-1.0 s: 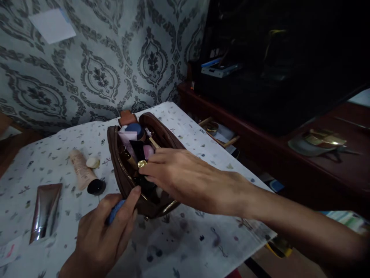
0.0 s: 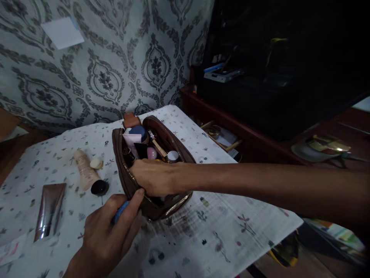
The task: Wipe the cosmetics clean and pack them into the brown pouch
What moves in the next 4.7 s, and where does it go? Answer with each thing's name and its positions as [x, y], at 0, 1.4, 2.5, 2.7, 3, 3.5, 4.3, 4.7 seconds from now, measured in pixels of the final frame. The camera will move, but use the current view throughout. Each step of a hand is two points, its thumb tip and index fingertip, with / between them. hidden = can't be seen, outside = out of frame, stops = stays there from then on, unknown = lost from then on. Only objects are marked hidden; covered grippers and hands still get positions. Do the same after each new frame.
blue cleaning cloth: [120, 212] [121, 211] [103, 216] [103, 216] [103, 217] [20, 249] [23, 251] [18, 258]
left hand: [130, 207]/[143, 190] [136, 209]/[144, 188] [105, 190]/[104, 189] [103, 188]/[103, 192] [106, 196]/[103, 190] outside outside outside/[1, 235]
right hand: [143, 186]/[141, 192] [149, 164]/[142, 167] [100, 218]/[99, 219] [105, 219]/[105, 216] [105, 219]/[106, 209] [102, 224]/[108, 213] [99, 229]/[108, 219] [99, 228]/[105, 223]

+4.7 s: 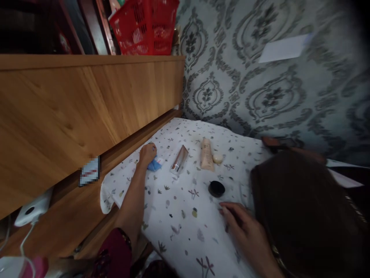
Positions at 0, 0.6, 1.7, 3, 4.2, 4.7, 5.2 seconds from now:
blue cleaning cloth: [154, 165] [151, 164] [177, 158] [178, 171] [197, 197] [220, 219] [209, 210]
dark red lip gloss tube: hidden [150, 146] [180, 158] [189, 164] [210, 207] [211, 208] [213, 210]
left hand: [154, 149]/[156, 150] [154, 145]/[149, 150] [182, 160]/[181, 154] [189, 166]/[193, 162] [189, 198]/[198, 193] [213, 218]/[218, 220] [202, 208]/[207, 210]
right hand: [223, 208]/[219, 208] [227, 209]/[221, 210] [228, 210]/[223, 213] [227, 211]/[222, 213] [216, 214]/[213, 207] stops

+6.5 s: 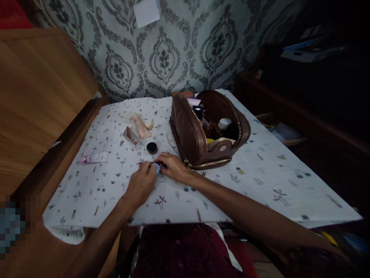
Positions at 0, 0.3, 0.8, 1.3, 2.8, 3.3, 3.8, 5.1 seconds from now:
blue cleaning cloth: [156, 168] [140, 173] [136, 170] [145, 168] [138, 178] [149, 176] [135, 182] [137, 181]
dark red lip gloss tube: [160, 165] [152, 166] [152, 166] [154, 167] [150, 174] [158, 174] [150, 177] [152, 175]
left hand: [153, 173]/[156, 171] [140, 171]/[140, 172] [137, 167]/[137, 169] [141, 168]/[143, 168] [135, 179]/[136, 177] [146, 179]/[149, 176] [132, 182]/[133, 182] [135, 182]/[137, 179]
right hand: [159, 167]/[154, 165] [157, 168]/[154, 166] [156, 169]/[151, 161] [157, 171]/[149, 159] [153, 178]/[153, 174] [154, 178]/[154, 175] [152, 181]/[151, 175] [152, 181]/[147, 174]

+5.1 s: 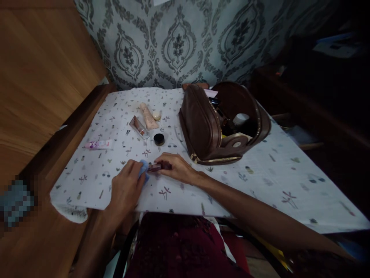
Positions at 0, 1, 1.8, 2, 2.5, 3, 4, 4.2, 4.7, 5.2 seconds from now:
blue cleaning cloth: [143, 170] [142, 171] [158, 157] [162, 150] [188, 148] [179, 141] [179, 148] [180, 149] [180, 148] [178, 144]
dark red lip gloss tube: [158, 166] [160, 162] [183, 156] [223, 137] [221, 136] [245, 83] hidden hidden hidden [229, 103]
left hand: [141, 170]/[143, 168] [146, 171]/[146, 169] [158, 151]/[157, 147] [165, 145]/[162, 143] [198, 132]/[188, 133] [183, 131]/[178, 135] [183, 139]/[182, 143] [184, 139]/[182, 143] [185, 139]/[182, 144] [182, 138]/[179, 139]
right hand: [158, 172]/[153, 164] [155, 168]/[156, 159] [177, 161]/[171, 150] [217, 141]/[209, 124] [218, 143]/[214, 134] [248, 89]/[250, 68] [225, 100]/[220, 104] [227, 95]/[223, 98] [264, 69]/[256, 81] [176, 182]/[182, 181]

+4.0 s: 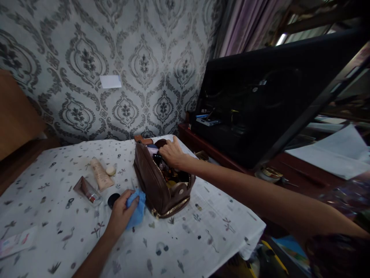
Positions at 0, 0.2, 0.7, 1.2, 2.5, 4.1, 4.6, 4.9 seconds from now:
blue cleaning cloth: [136, 208] [137, 209] [137, 208] [134, 204] [116, 191] hidden [98, 227] [106, 229]
pink and white tube: [16, 242] [16, 242] [16, 242] [16, 242] [16, 242] hidden [124, 210] [128, 207]
left hand: [139, 196]/[139, 200] [139, 197]/[139, 200] [140, 197]/[138, 201] [137, 196]/[135, 197] [116, 189]/[118, 188] unknown
right hand: [164, 154]/[162, 157] [164, 151]/[162, 152] [175, 143]/[174, 149] [138, 262]/[145, 256] [124, 243]/[122, 253] [117, 241]/[113, 245] [116, 231]/[112, 218] [116, 243]/[113, 215]

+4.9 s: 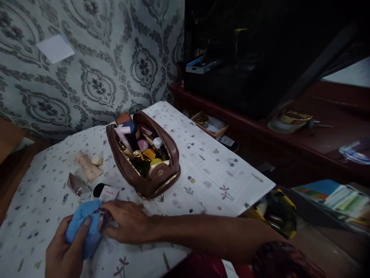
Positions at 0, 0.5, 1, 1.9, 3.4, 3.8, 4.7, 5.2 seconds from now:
blue cleaning cloth: [86, 225] [101, 230] [96, 225] [91, 219] [93, 213] [91, 214] [92, 210] [93, 209]
pink and white tube: [106, 199] [112, 216] [106, 212] [98, 219] stops
small round black jar: [99, 190] [99, 190] [99, 190] [101, 193] [107, 194] [102, 193] [94, 197] [94, 197]
left hand: [92, 215]/[87, 218] [104, 218]/[101, 223] [96, 210]/[96, 211] [105, 197]/[102, 187] [97, 197]/[104, 191] [91, 195]/[98, 186] [101, 199]/[99, 186] [98, 200]/[98, 186]
right hand: [101, 233]/[96, 208] [115, 221]/[108, 215] [112, 217]/[104, 206] [111, 201]/[104, 190] [107, 201]/[104, 190] [98, 196]/[105, 189] [91, 199]/[99, 189] [90, 199]/[101, 189]

